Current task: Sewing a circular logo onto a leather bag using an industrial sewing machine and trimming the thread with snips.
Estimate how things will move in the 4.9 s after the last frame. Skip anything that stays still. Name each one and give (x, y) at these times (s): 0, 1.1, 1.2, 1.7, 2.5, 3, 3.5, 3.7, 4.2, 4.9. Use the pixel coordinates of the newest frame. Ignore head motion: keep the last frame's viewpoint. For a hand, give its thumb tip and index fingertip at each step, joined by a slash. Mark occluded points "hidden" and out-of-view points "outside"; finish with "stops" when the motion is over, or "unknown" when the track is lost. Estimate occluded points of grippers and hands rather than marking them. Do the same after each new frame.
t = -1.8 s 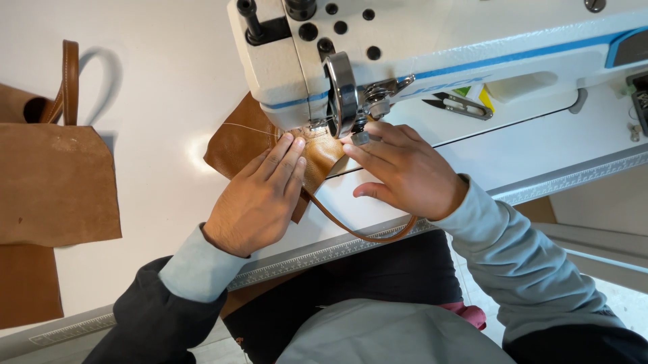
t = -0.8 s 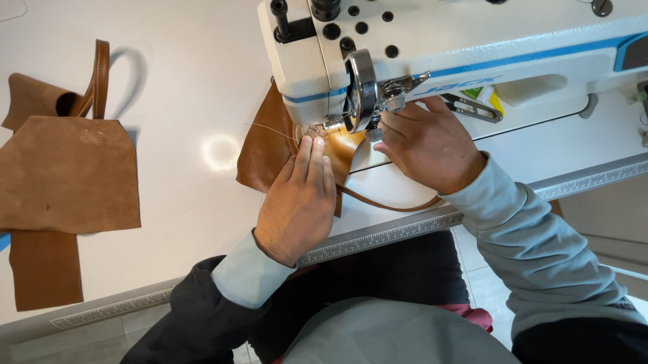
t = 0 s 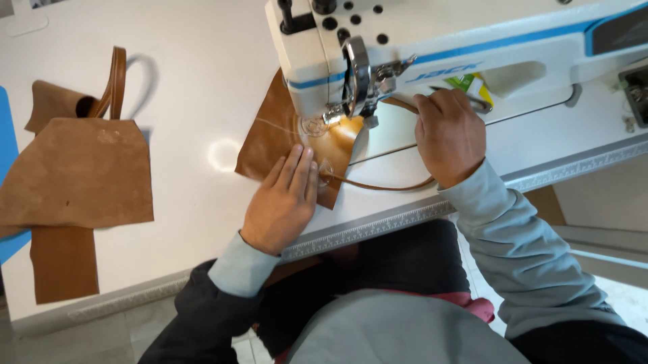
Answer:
left hand: (307, 180)/(315, 165) (301, 188)/(308, 174) (300, 189)/(308, 175) (302, 190)/(308, 173) (314, 193)/(317, 177) (321, 192)/(322, 177) (333, 194)/(333, 178) (334, 193)/(334, 177) (339, 191)/(339, 174) (346, 187)/(343, 171)
right hand: (424, 112)/(419, 97) (345, 184)/(344, 153) (347, 186)/(344, 153) (350, 170)/(344, 152) (354, 163)/(344, 149) (357, 153)/(347, 145) (366, 145)/(356, 143) (365, 142)/(363, 143) (376, 139)/(376, 141) (379, 127)/(386, 139)

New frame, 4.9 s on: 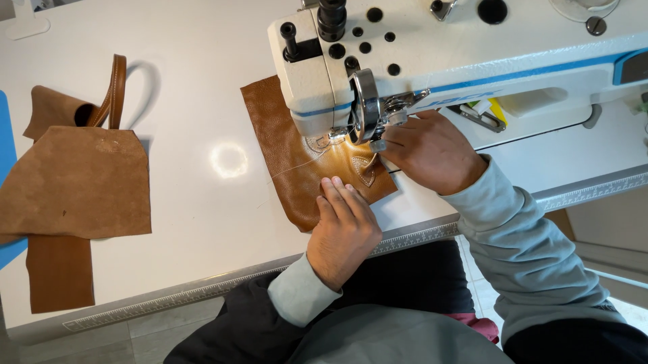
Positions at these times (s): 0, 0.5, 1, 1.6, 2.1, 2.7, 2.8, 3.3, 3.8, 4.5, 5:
left hand: (351, 205)/(349, 189) (357, 196)/(356, 181) (368, 192)/(363, 178) (378, 187)/(370, 172) (348, 212)/(348, 192) (354, 215)/(358, 197) (357, 215)/(360, 197) (334, 204)/(341, 185) (305, 162)/(312, 149) (306, 166)/(315, 151) (309, 170)/(318, 154)
right hand: (388, 143)/(395, 156) (383, 130)/(403, 150) (396, 118)/(403, 142) (362, 107)/(387, 105) (428, 82)/(386, 61) (371, 112)/(374, 102) (373, 103)/(378, 100) (366, 188)/(372, 159) (349, 237)/(347, 190) (353, 203)/(350, 194) (365, 198)/(361, 190)

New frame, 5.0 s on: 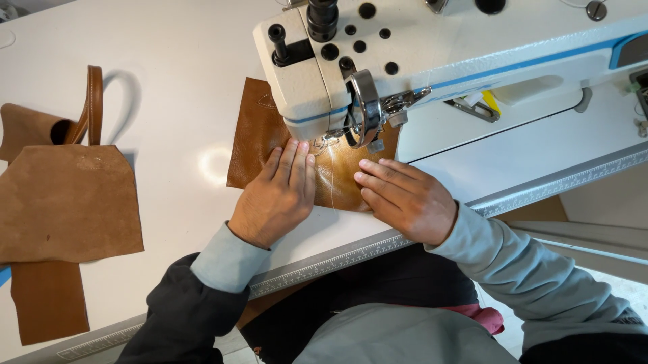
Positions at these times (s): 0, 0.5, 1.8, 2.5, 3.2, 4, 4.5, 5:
left hand: (304, 174)/(312, 158) (310, 174)/(316, 156) (316, 174)/(318, 155) (325, 173)/(321, 152) (308, 194)/(313, 180) (330, 176)/(333, 161) (330, 176)/(331, 160) (327, 179)/(329, 163)
right hand: (363, 201)/(358, 192) (372, 192)/(367, 186) (384, 172)/(375, 167) (376, 158)/(365, 155) (391, 108)/(397, 105) (363, 166)/(358, 146) (364, 163)/(361, 143) (365, 164)/(363, 143)

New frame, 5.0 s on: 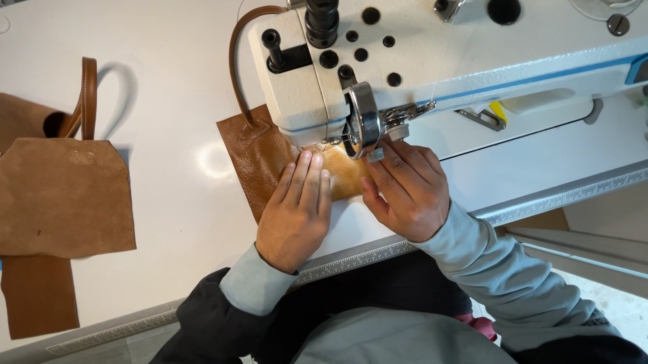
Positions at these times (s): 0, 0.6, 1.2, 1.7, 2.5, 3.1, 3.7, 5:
left hand: (322, 188)/(326, 171) (329, 189)/(331, 173) (329, 187)/(329, 171) (331, 189)/(330, 173) (332, 189)/(331, 172) stops

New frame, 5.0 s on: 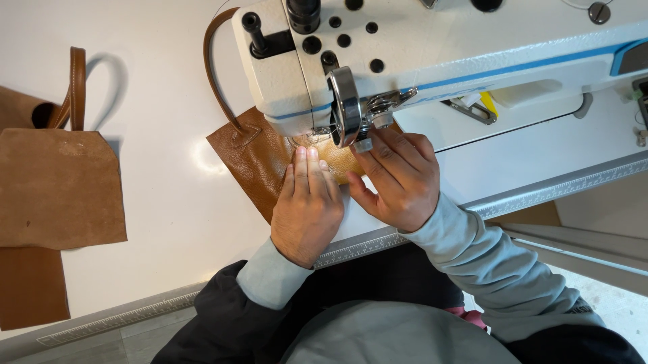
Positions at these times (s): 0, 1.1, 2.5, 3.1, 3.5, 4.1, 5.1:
brown leather bag panel with handle and round logo: (304, 145) (303, 144) (308, 149) (246, 226) (227, 244) (239, 231) (234, 227)
black metal thread snips: (470, 110) (470, 110) (470, 110) (470, 110) (470, 110) (450, 116) (389, 196)
left hand: (328, 182)/(324, 163) (330, 180)/(324, 162) (287, 212)/(294, 192) (216, 306)/(224, 275) (205, 302)/(194, 278) (257, 215)/(255, 221) (244, 203)/(240, 211)

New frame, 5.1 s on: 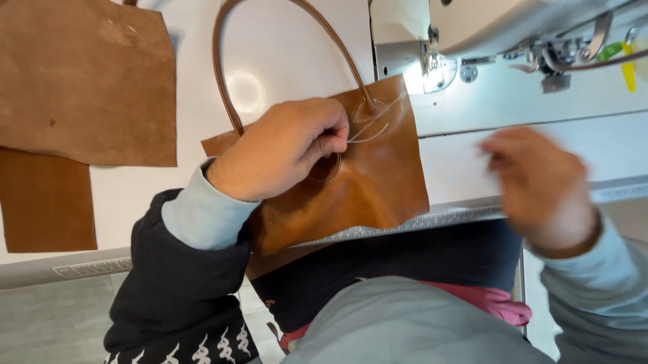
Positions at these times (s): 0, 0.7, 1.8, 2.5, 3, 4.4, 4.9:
black metal thread snips: (498, 160) (367, 160) (363, 154) (363, 154) (361, 153) (383, 144) (378, 164)
left hand: (338, 138)/(334, 147) (344, 145)/(331, 149) (326, 162)/(311, 152) (326, 162)/(308, 151) (326, 163)/(307, 153) (328, 159)/(317, 152) (327, 146)/(326, 153)
right hand: (505, 153)/(479, 143) (350, 166)/(377, 162) (343, 158)/(367, 142) (344, 157)/(365, 139) (340, 159)/(361, 139) (363, 142)/(376, 128) (358, 161)/(378, 152)

